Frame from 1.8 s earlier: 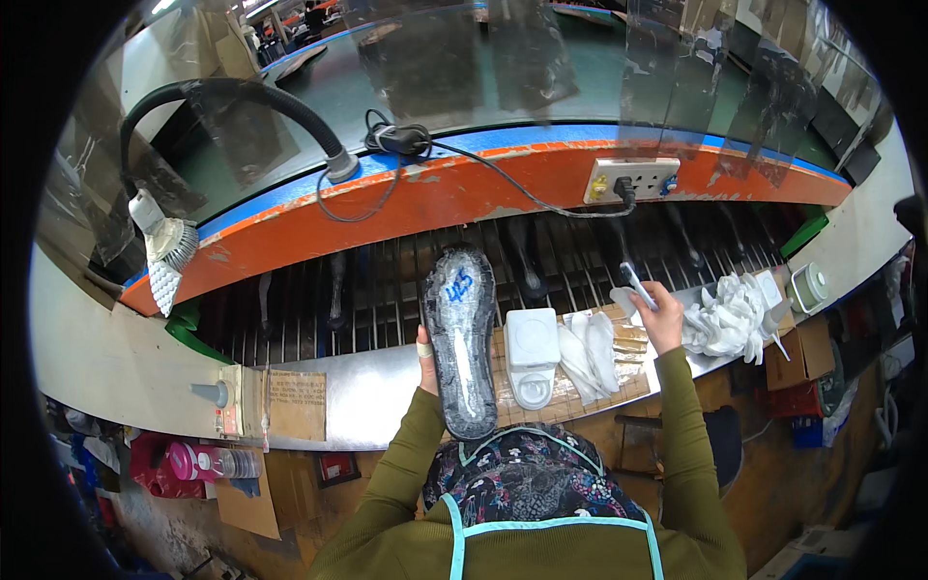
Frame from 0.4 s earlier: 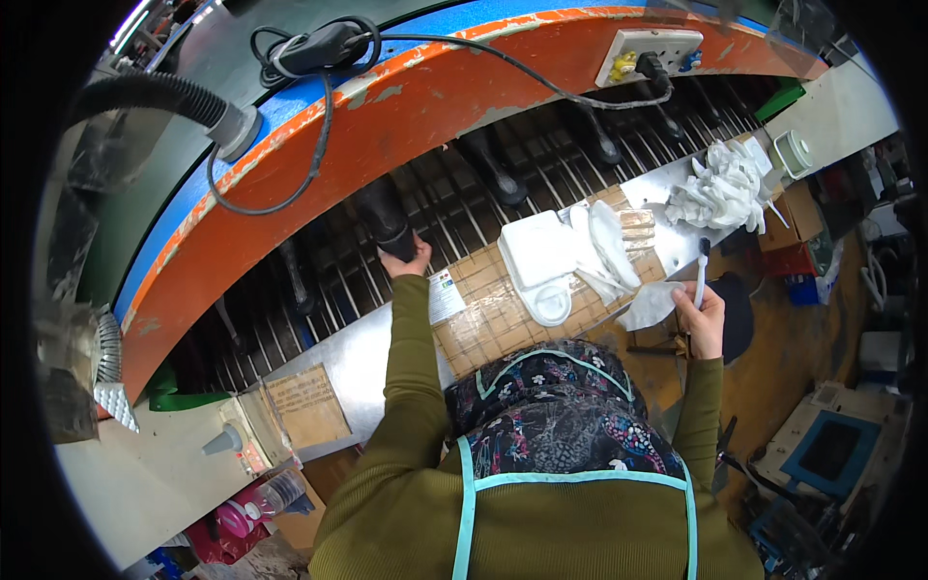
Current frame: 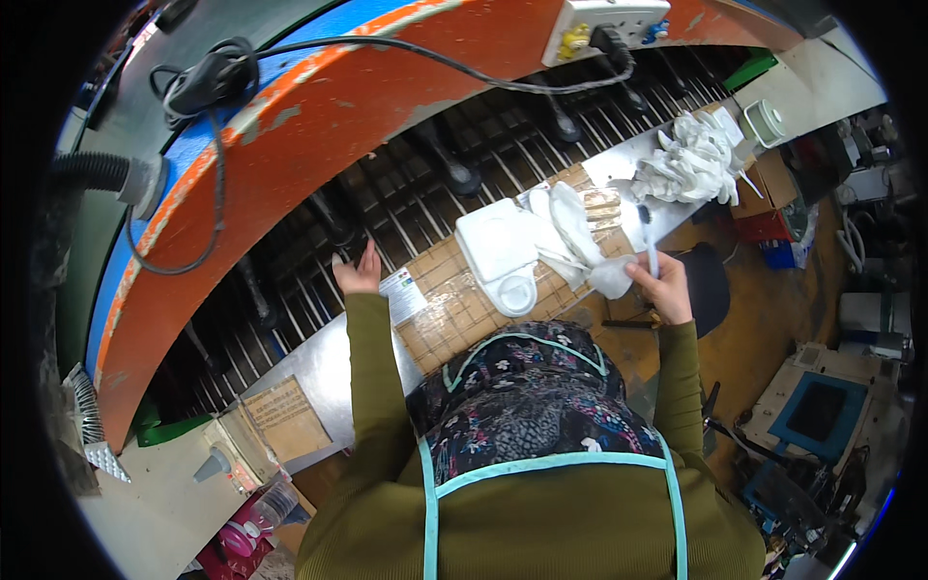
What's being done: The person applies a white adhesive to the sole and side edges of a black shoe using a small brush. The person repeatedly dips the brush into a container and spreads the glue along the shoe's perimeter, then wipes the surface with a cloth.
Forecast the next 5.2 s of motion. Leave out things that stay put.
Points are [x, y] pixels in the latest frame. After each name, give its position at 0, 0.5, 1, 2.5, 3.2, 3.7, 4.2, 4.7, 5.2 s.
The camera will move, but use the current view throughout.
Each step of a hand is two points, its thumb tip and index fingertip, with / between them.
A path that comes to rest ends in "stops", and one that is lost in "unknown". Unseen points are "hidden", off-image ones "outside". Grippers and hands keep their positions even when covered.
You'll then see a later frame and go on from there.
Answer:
black shoe on teal last: [447, 157] [447, 157] [447, 157] [447, 157] [447, 157] [422, 156] [448, 389] [339, 429] [303, 513]
small white glue brush: [650, 241] [585, 174] [560, 165] [537, 176] [441, 149] [414, 131] [503, 249] [550, 293] [541, 289]
white sole-shaped cloth piece: [613, 275] [582, 227] [584, 216] [582, 221] [603, 261] [578, 272] stops
left hand: [332, 253]/[350, 253] [477, 298]/[470, 271] [567, 268]/[571, 234] [596, 267]/[581, 225] [605, 292]/[604, 266] [499, 364]/[483, 339] [401, 364]/[449, 315] [331, 520]/[263, 399] [355, 485]/[227, 468]
right hand: [628, 267]/[629, 268] [581, 203]/[583, 201] [561, 191]/[560, 187] [550, 204]/[539, 171] [432, 175]/[455, 154] [418, 174]/[428, 130] [529, 325]/[507, 286] [561, 300]/[563, 296] [554, 292]/[557, 291]

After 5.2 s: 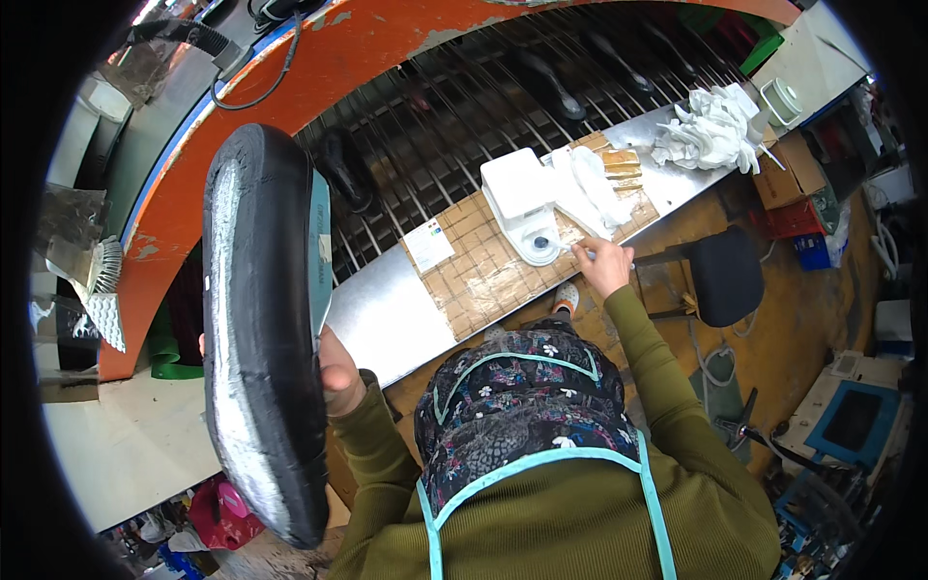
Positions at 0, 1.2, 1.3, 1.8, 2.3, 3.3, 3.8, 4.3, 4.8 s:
black shoe on teal last: [265, 331] [330, 385] [327, 396] [321, 387] [306, 355] [303, 338] [316, 345] [322, 338] [352, 312]
small white glue brush: [566, 246] [423, 180] [413, 160] [421, 188] [431, 228] [475, 300] [450, 255] [477, 296] [495, 313]
left hand: [339, 365]/[219, 336] [414, 308]/[391, 318] [411, 314]/[386, 322] [401, 312]/[387, 325] [386, 293]/[370, 297] [381, 274]/[357, 283] [396, 279]/[373, 289] [393, 273]/[364, 271] [399, 263]/[372, 245]
right hand: [578, 249]/[582, 250] [459, 199]/[438, 174] [452, 174]/[429, 145] [458, 196]/[441, 168] [469, 231]/[451, 208] [498, 313]/[483, 294] [491, 268]/[478, 245] [505, 300]/[489, 283] [522, 316]/[511, 298]

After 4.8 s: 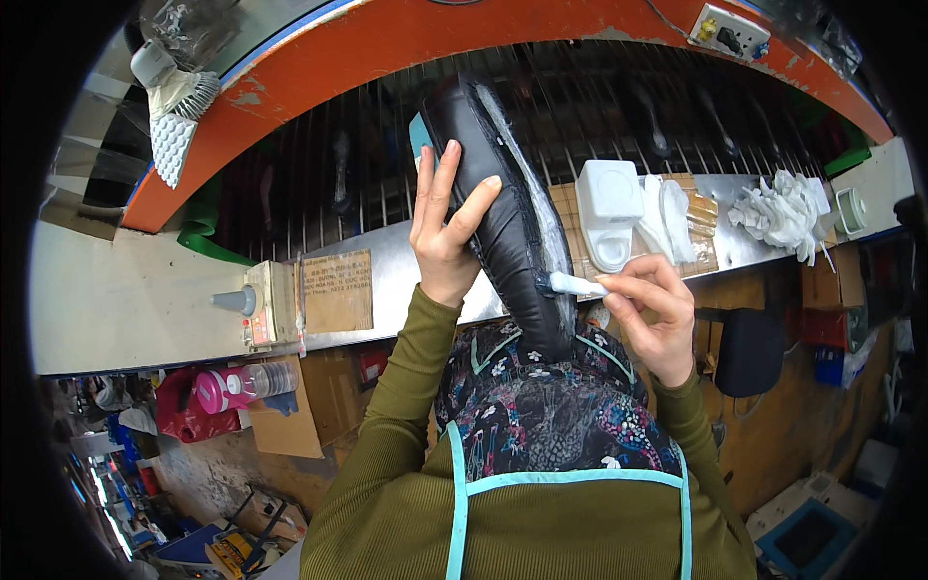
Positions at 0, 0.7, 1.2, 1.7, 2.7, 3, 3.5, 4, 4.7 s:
black shoe on teal last: [502, 217] [518, 230] [527, 224] [524, 219] [532, 216] [538, 217] [554, 230] [576, 244] [600, 262]
small white glue brush: [583, 287] [596, 282] [602, 268] [605, 285] [612, 273] [619, 278] [620, 261] [608, 229] [649, 236]
left hand: [506, 210]/[501, 179] [513, 225]/[513, 187] [519, 222]/[524, 188] [516, 214]/[512, 172] [515, 210]/[520, 164] [524, 214]/[519, 164] [539, 224]/[529, 175] [580, 303]/[578, 228] [604, 341]/[618, 290]
right hand: [605, 299]/[603, 279] [616, 305]/[616, 287] [625, 284]/[620, 265] [624, 301]/[623, 285] [631, 287]/[629, 269] [633, 288]/[631, 271] [633, 270]/[629, 252] [620, 237]/[612, 218] [655, 241]/[649, 226]

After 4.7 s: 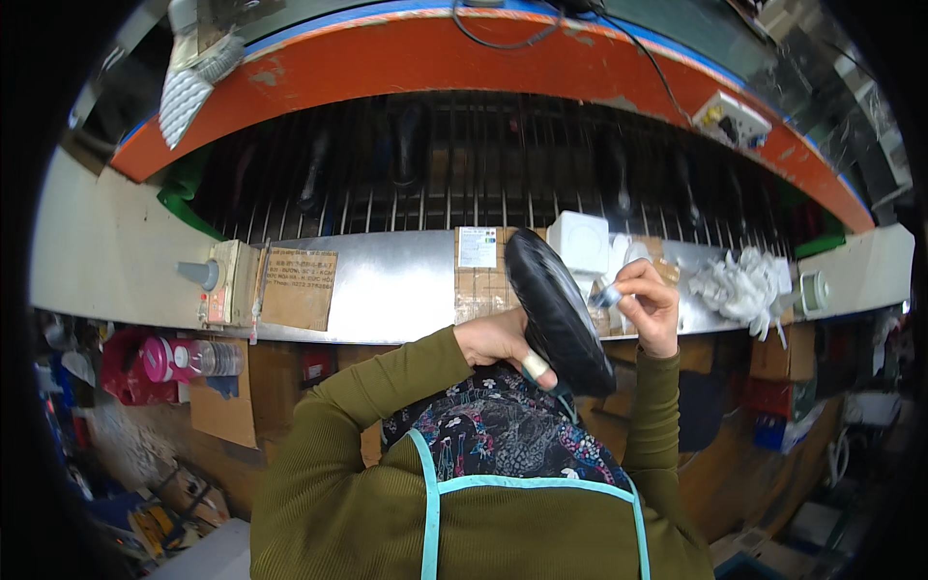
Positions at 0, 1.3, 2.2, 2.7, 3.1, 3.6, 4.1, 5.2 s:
black shoe on teal last: [558, 312] [478, 271] [558, 257] [551, 250] [541, 248] [536, 261] [550, 289] [514, 295]
small white glue brush: [609, 296] [595, 304] [618, 206] [621, 184] [595, 214] [583, 243] [601, 219] [558, 282]
left hand: [549, 385]/[570, 340] [425, 233]/[469, 229] [557, 322]/[541, 225] [548, 313]/[533, 214] [536, 274]/[529, 206] [525, 251]/[528, 214] [527, 247]/[551, 240] [497, 272]/[507, 244]
right hand: [614, 301]/[610, 287] [602, 311]/[601, 310] [635, 231]/[639, 218] [632, 205]/[640, 189] [609, 230]/[619, 213] [601, 257]/[610, 241] [623, 248]/[625, 237] [577, 301]/[581, 285]

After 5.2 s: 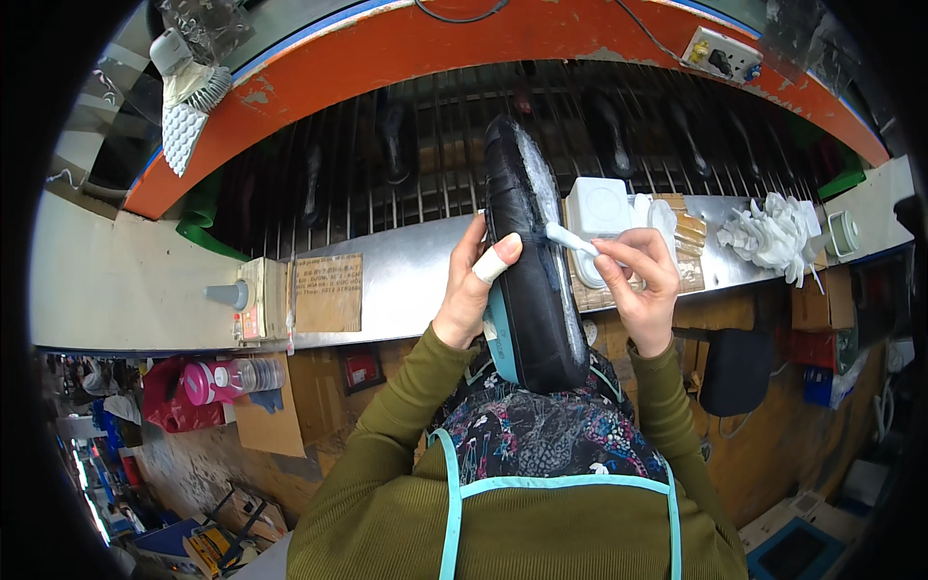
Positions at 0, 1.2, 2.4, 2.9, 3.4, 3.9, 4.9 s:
black shoe on teal last: [532, 261] [531, 246] [569, 314] [580, 337] [581, 348] [586, 352] [458, 223]
small white glue brush: [576, 242] [597, 324] [585, 283] [578, 278] [580, 300] [577, 299] [614, 282]
left hand: [509, 239]/[519, 213] [511, 198]/[524, 203] [560, 292]/[600, 320] [572, 305]/[609, 335] [558, 314]/[594, 345] [559, 321]/[592, 351] [402, 210]/[476, 198]
right hand: [598, 259]/[599, 242] [611, 334]/[614, 318] [600, 279]/[591, 263] [593, 279]/[583, 264] [594, 295]/[584, 281] [599, 292]/[588, 279] [624, 287]/[627, 292]

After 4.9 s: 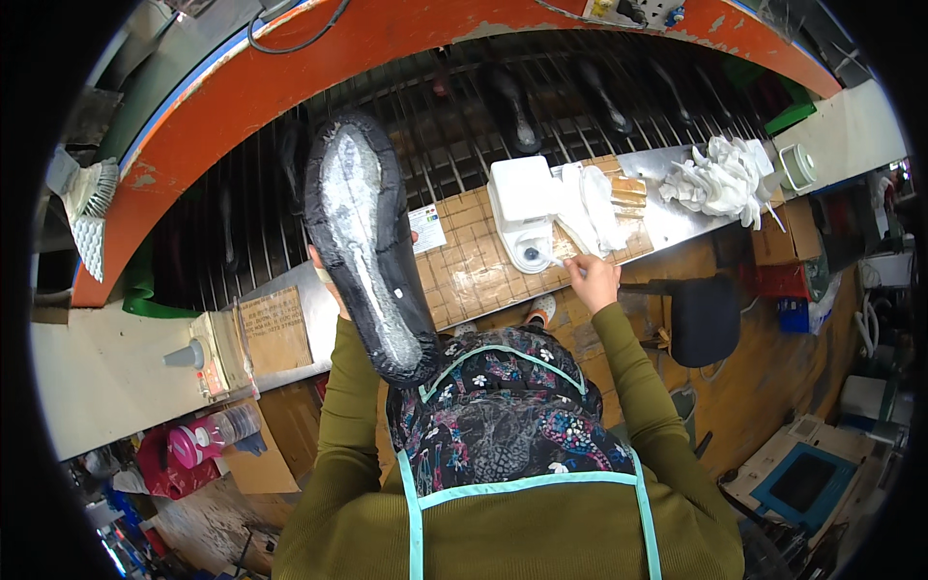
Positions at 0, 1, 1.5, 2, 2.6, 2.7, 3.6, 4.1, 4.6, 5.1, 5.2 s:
black shoe on teal last: [368, 246] [423, 238] [385, 242] [396, 236] [407, 236] [410, 237] [432, 223] [396, 262] [402, 263] [408, 249] [413, 246]
small white glue brush: [555, 260] [461, 173] [562, 267] [576, 270] stops
white sole-shaped cloth piece: [599, 207] [599, 207] [599, 207] [599, 207] [598, 206] [600, 208] [412, 291] [325, 210] [323, 196] [332, 218] [337, 220]
left hand: [308, 249]/[383, 214] [354, 230]/[423, 199] [326, 234]/[380, 205] [338, 236]/[395, 203] [346, 235]/[406, 198] [350, 231]/[408, 197] [358, 219]/[441, 183] [320, 265]/[395, 211] [323, 255]/[395, 203] [328, 241]/[408, 209] [334, 236]/[413, 212]
right hand: [566, 264]/[570, 268] [507, 199]/[511, 180] [570, 279]/[573, 276] [599, 194]/[607, 196] [600, 197]/[606, 184] [604, 200]/[609, 188] [454, 237]/[452, 216] [388, 181]/[394, 159] [365, 236]/[370, 196] [412, 271]/[387, 265] [408, 275]/[382, 268]

